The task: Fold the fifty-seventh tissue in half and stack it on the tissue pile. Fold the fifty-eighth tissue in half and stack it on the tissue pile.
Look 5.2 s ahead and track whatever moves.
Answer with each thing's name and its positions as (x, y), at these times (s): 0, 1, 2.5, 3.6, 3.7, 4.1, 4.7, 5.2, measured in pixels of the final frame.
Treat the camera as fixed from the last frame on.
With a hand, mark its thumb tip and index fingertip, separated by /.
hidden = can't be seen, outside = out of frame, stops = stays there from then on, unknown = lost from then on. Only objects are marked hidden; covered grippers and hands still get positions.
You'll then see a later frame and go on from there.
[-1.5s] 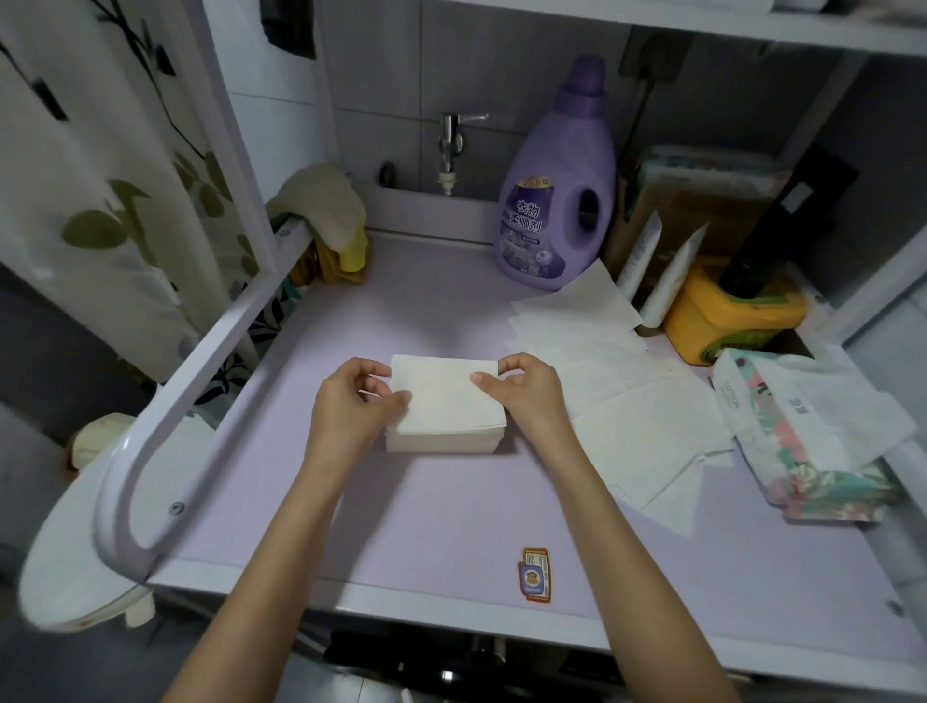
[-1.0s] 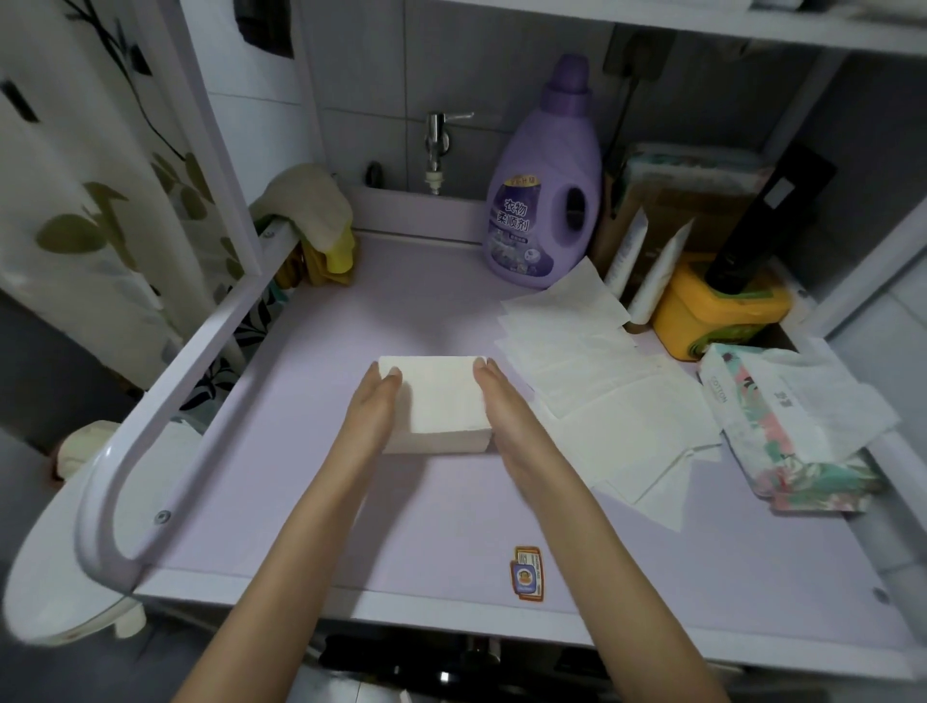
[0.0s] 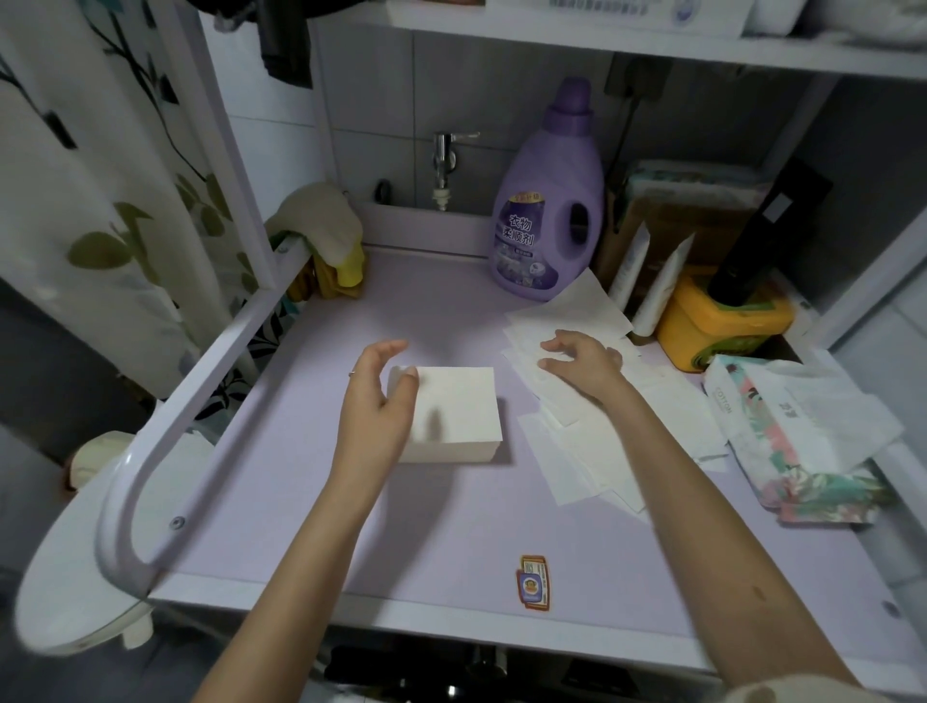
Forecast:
white tissue: (569, 319) (564, 367) (559, 369) (442, 449) (449, 546) (466, 627) (454, 608) (491, 456)
left hand: (406, 369)/(409, 343) (439, 379)/(451, 363) (525, 347)/(554, 345) (384, 369)/(409, 344) (390, 361)/(404, 356) (499, 536)/(493, 540) (484, 560)/(485, 556) (482, 432)/(475, 414)
right hand: (540, 358)/(544, 349) (605, 363)/(606, 342) (646, 368)/(639, 325) (499, 352)/(498, 358) (493, 354)/(493, 363) (532, 382)/(530, 381) (542, 403)/(536, 406) (518, 398)/(522, 407)

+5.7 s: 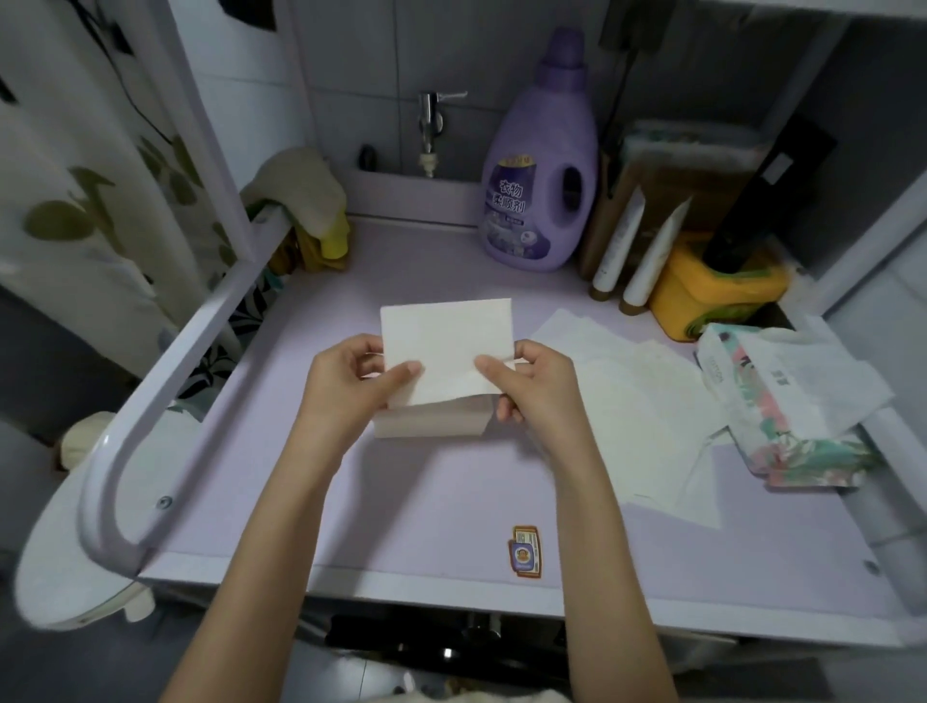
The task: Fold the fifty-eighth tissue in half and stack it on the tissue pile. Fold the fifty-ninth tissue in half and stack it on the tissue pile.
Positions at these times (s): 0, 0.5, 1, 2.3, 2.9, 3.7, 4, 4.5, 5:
white tissue: (448, 349) (432, 372) (433, 371) (414, 362) (414, 362) (414, 362) (414, 362) hidden hidden
white tissue: (637, 420) (637, 420) (637, 420) (602, 416) (582, 373) (499, 420) (476, 419) (430, 353) (429, 370)
left hand: (414, 359)/(407, 353) (395, 375)/(379, 371) (389, 379)/(376, 368) (420, 348)/(412, 310) (495, 382)/(504, 362) (447, 395)/(490, 392) (430, 386)/(458, 357) (398, 367)/(395, 361) (392, 378)/(376, 359)
right hand: (482, 355)/(493, 374) (471, 373)/(497, 405) (468, 376)/(497, 405) (619, 394)/(646, 372) (612, 361)/(642, 309) (571, 360)/(551, 326) (523, 364)/(514, 362) (479, 352)/(476, 367) (469, 368)/(492, 389)

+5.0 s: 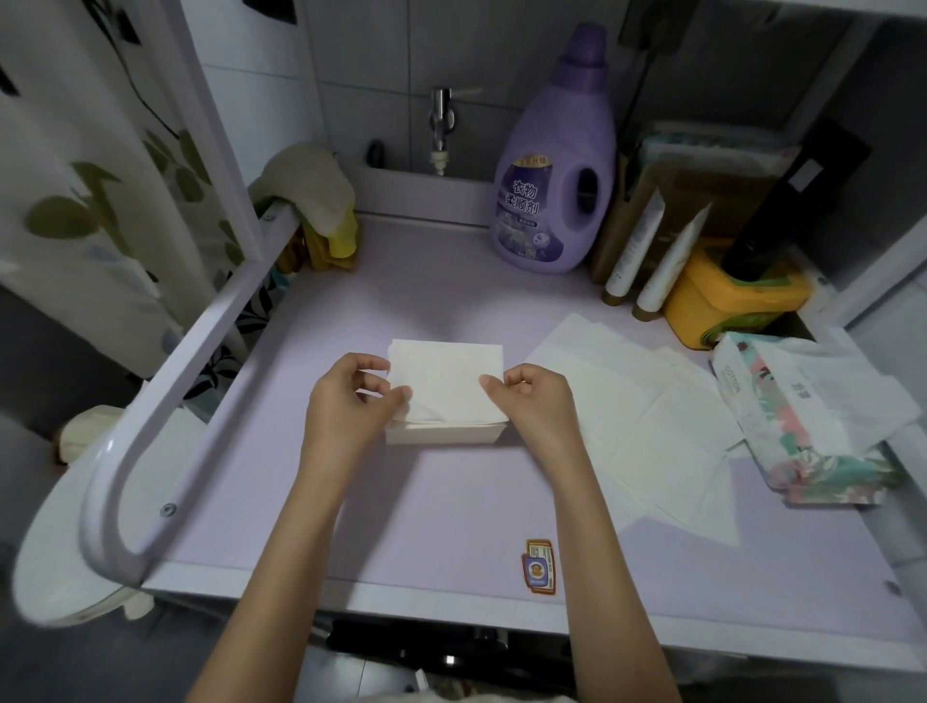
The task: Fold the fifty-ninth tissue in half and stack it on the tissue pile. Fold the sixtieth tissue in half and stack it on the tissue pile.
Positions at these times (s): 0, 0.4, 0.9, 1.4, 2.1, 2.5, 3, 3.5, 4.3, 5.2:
white tissue: (601, 380) (601, 380) (601, 380) (601, 380) (605, 369) (585, 436) (542, 407) (497, 405) (452, 370) (447, 386)
left hand: (404, 385)/(388, 365) (402, 391)/(392, 369) (385, 370)/(361, 345) (386, 352)/(385, 344) (441, 369)/(450, 349) (564, 450)/(506, 310) (494, 398)/(521, 388) (473, 387)/(471, 382) (407, 377)/(403, 393) (402, 402)/(388, 398)
right hand: (482, 376)/(507, 398) (480, 381)/(502, 395) (500, 359)/(525, 336) (506, 372)/(532, 330) (593, 384)/(578, 387) (637, 347)/(607, 361) (633, 392)/(593, 327) (528, 427)/(519, 377) (495, 368)/(507, 405) (487, 387)/(502, 404)

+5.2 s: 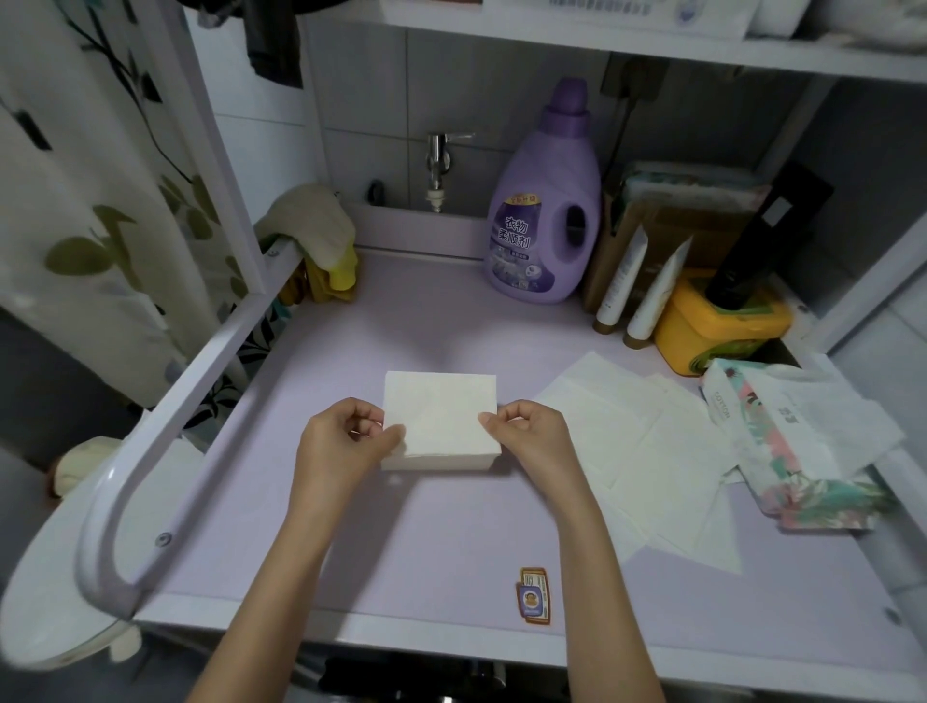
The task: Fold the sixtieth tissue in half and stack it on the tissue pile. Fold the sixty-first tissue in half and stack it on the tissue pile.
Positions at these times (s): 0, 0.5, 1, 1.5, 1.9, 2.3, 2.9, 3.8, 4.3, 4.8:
white tissue: (608, 420) (608, 420) (608, 420) (611, 413) (580, 448) (529, 470) (514, 446) (450, 405) (443, 414) (442, 420)
left hand: (396, 430)/(383, 426) (391, 396)/(385, 373) (395, 388)/(370, 348) (445, 402)/(441, 361) (551, 471)/(497, 334) (484, 410)/(491, 401) (448, 406)/(449, 400) (387, 401)/(390, 420) (382, 422)/(383, 426) (381, 427)/(382, 426)
right hand: (480, 414)/(495, 431) (486, 389)/(496, 369) (559, 453)/(554, 414) (599, 428)/(587, 424) (621, 365)/(605, 375) (580, 398)/(577, 356) (537, 390)/(534, 391) (492, 396)/(495, 398) (486, 408)/(490, 407) (487, 418)/(491, 407)

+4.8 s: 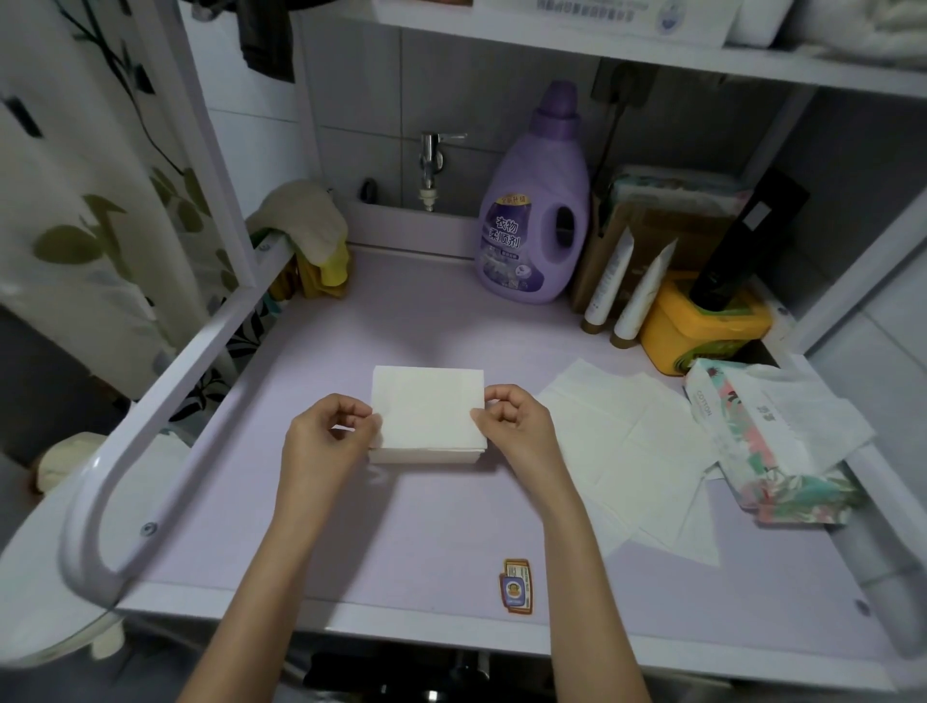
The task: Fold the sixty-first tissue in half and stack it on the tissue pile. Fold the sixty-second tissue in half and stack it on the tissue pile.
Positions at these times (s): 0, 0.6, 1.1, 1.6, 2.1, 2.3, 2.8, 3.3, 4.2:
white tissue: (427, 409) (449, 412) stops
white tissue: (616, 438) (616, 438) (616, 438) (616, 438) (616, 438) (611, 438) (609, 432) (560, 389) (366, 356)
left hand: (369, 420)/(370, 419) (366, 394)/(358, 366) (415, 399)/(386, 339) (431, 404)/(427, 365) (429, 398)/(427, 364) (426, 397)/(426, 367) (446, 397)/(432, 362) (544, 422)/(516, 314) (431, 371)/(428, 368)
right hand: (474, 413)/(478, 402) (491, 387)/(499, 366) (464, 401)/(494, 343) (522, 428)/(529, 383) (582, 455)/(578, 441) (589, 455)/(589, 456) (601, 441)/(600, 447) (616, 379)/(611, 377) (458, 400)/(461, 385)

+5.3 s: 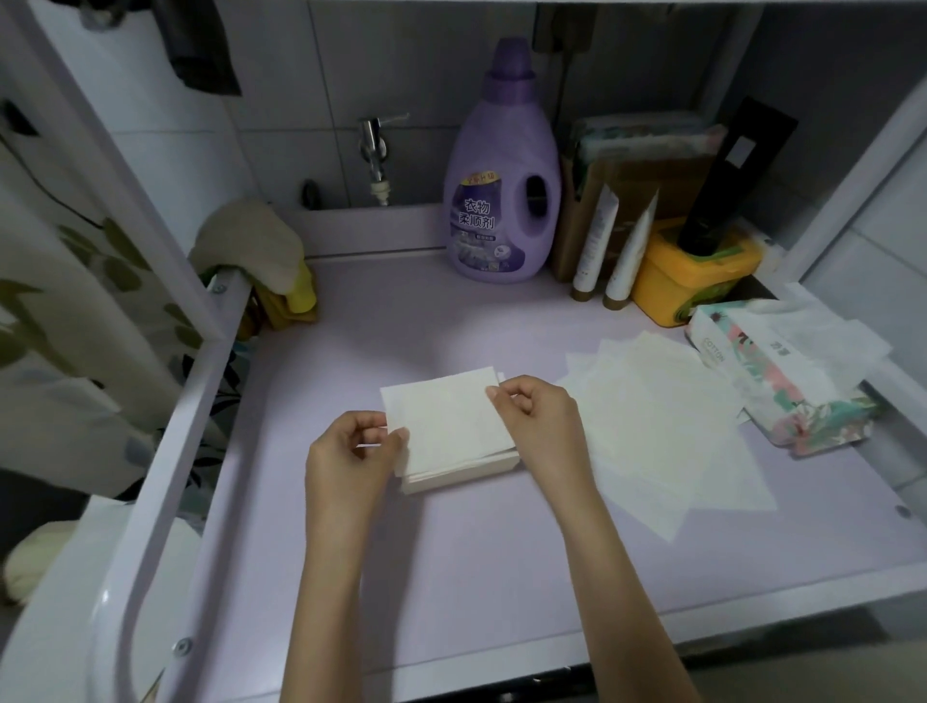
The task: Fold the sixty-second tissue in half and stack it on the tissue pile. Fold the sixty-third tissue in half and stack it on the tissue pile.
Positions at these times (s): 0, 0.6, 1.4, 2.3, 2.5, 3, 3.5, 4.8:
white tissue: (659, 413) (659, 413) (659, 413) (659, 413) (659, 413) (673, 411) (723, 418) (504, 412)
left hand: (396, 429)/(389, 423) (408, 435)/(396, 420) (392, 409)/(368, 390) (509, 406)/(518, 383) (554, 411)/(572, 404) (576, 426)/(600, 414) (616, 454)/(628, 396) (459, 390)/(449, 382)
right hand: (492, 386)/(493, 402) (498, 400)/(503, 406) (517, 393)/(515, 369) (653, 496)/(650, 423) (667, 485)/(659, 429) (693, 457)/(671, 445) (756, 412)/(753, 453) (553, 361)/(559, 361)

